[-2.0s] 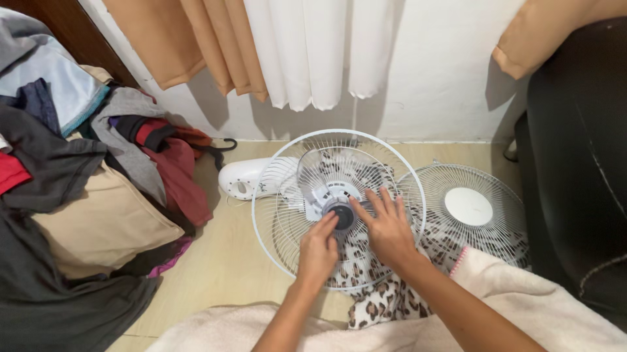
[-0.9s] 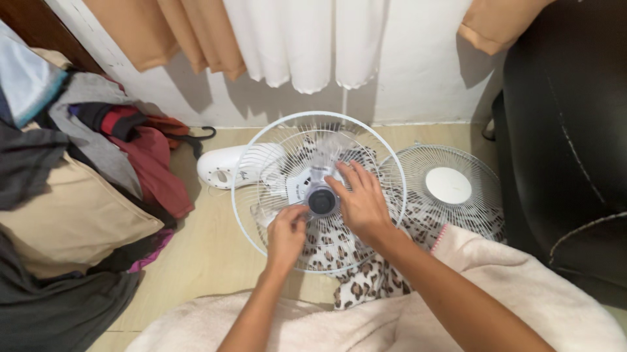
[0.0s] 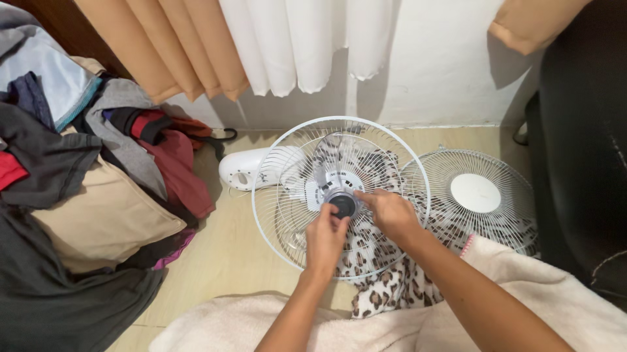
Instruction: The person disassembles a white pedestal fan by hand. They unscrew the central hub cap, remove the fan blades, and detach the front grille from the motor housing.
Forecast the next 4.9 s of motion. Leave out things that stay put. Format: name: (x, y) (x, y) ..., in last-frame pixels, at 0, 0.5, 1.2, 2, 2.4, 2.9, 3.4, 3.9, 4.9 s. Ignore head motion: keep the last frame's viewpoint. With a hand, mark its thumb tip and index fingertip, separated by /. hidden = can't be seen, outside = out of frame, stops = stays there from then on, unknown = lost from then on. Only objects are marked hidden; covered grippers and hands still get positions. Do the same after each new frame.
left hand: (347, 220)/(337, 212) (353, 209)/(335, 200) (336, 224)/(350, 210) (307, 236)/(310, 236) (340, 215)/(336, 202) (344, 218)/(347, 209) (347, 219)/(331, 212) (343, 220)/(337, 199) (339, 219)/(340, 201)
right hand: (372, 208)/(357, 193) (372, 217)/(361, 198) (373, 217)/(360, 197) (365, 206)/(325, 184) (378, 216)/(358, 190) (372, 205)/(351, 179) (362, 208)/(344, 188) (392, 221)/(388, 218) (364, 202)/(343, 179)

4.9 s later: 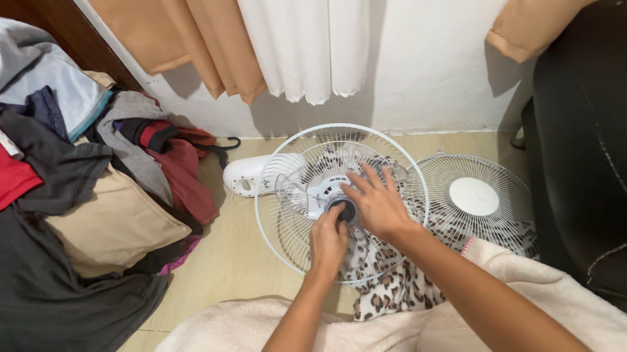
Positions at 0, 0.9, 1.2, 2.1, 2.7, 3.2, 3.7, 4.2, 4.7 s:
right hand: (365, 205)/(344, 184) (370, 211)/(337, 188) (376, 221)/(347, 191) (373, 238)/(365, 218) (381, 219)/(364, 190) (370, 219)/(347, 194) (364, 202)/(329, 182) (379, 231)/(368, 226) (367, 210)/(347, 189)

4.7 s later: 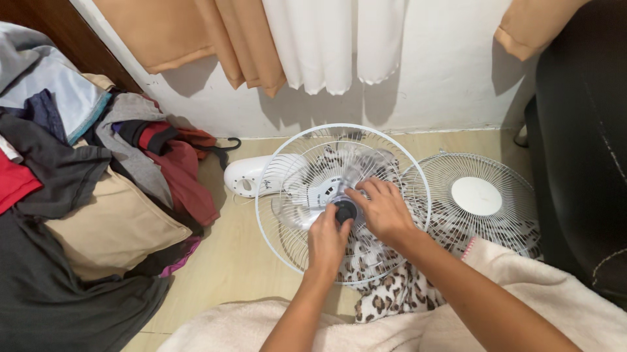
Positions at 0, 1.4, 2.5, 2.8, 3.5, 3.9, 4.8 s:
black hub cap: (344, 212) (347, 210) (347, 210) (348, 212) (349, 210) (345, 209) (353, 201)
left hand: (350, 223)/(337, 213) (348, 223)/(341, 206) (345, 222)/(339, 206) (347, 222)/(341, 204) (344, 229)/(349, 208) (344, 228)/(355, 219) (271, 213)/(269, 194)
right hand: (368, 210)/(348, 188) (389, 245)/(370, 209) (372, 225)/(361, 208) (376, 221)/(352, 190) (385, 229)/(373, 208) (376, 224)/(360, 202) (354, 221)/(345, 191)

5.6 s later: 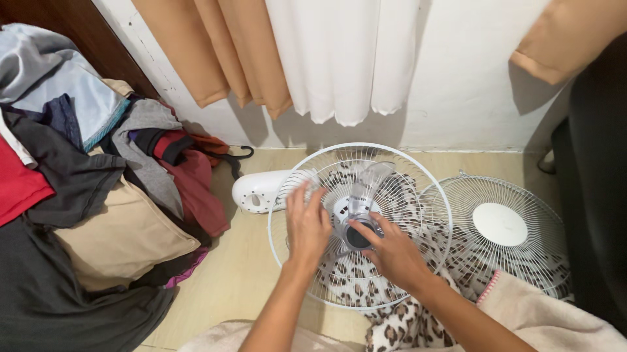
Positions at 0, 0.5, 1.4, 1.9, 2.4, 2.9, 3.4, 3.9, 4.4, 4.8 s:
left hand: (319, 209)/(323, 190) (368, 241)/(356, 230) (343, 249)/(351, 232) (347, 253)/(355, 233) (358, 260)/(367, 239) (355, 267)/(364, 244) (352, 255)/(357, 231) (372, 236)/(354, 224) (368, 237)/(364, 229) (361, 246)/(354, 222)
right hand: (362, 253)/(351, 222) (376, 222)/(360, 205) (397, 239)/(381, 226) (388, 238)/(363, 207) (393, 250)/(379, 229) (389, 238)/(371, 204) (386, 246)/(373, 231) (382, 234)/(360, 203) (404, 237)/(370, 206) (392, 258)/(382, 246)

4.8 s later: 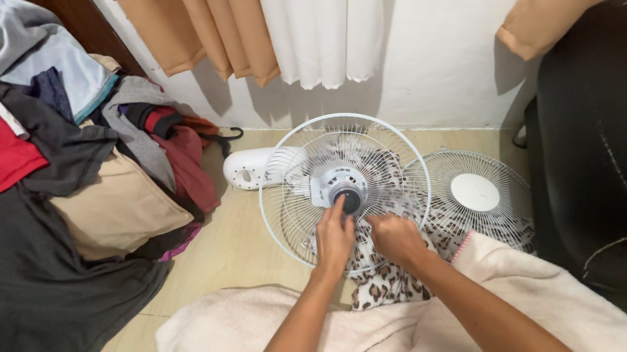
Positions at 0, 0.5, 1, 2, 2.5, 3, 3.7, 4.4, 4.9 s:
left hand: (348, 218)/(341, 197) (341, 219)/(340, 200) (336, 228)/(343, 203) (342, 217)/(343, 198) (337, 216)/(343, 205) (335, 218)/(345, 204) (335, 220)/(346, 208) (345, 217)/(347, 200) (340, 220)/(347, 202)
right hand: (376, 230)/(368, 220) (372, 203)/(337, 179) (386, 204)/(359, 179) (378, 212)/(353, 183) (391, 224)/(382, 216) (375, 212)/(354, 183) (376, 220)/(371, 192) (384, 221)/(366, 192) (370, 195)/(360, 177)

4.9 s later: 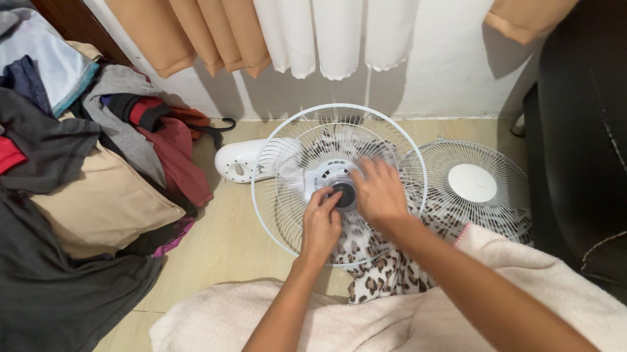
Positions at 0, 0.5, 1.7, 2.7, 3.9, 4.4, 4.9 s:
right hand: (363, 185)/(352, 166) (360, 193)/(336, 171) (361, 197)/(346, 182) (351, 194)/(330, 174) (364, 194)/(359, 177) (360, 195)/(336, 168) (364, 191)/(355, 175)

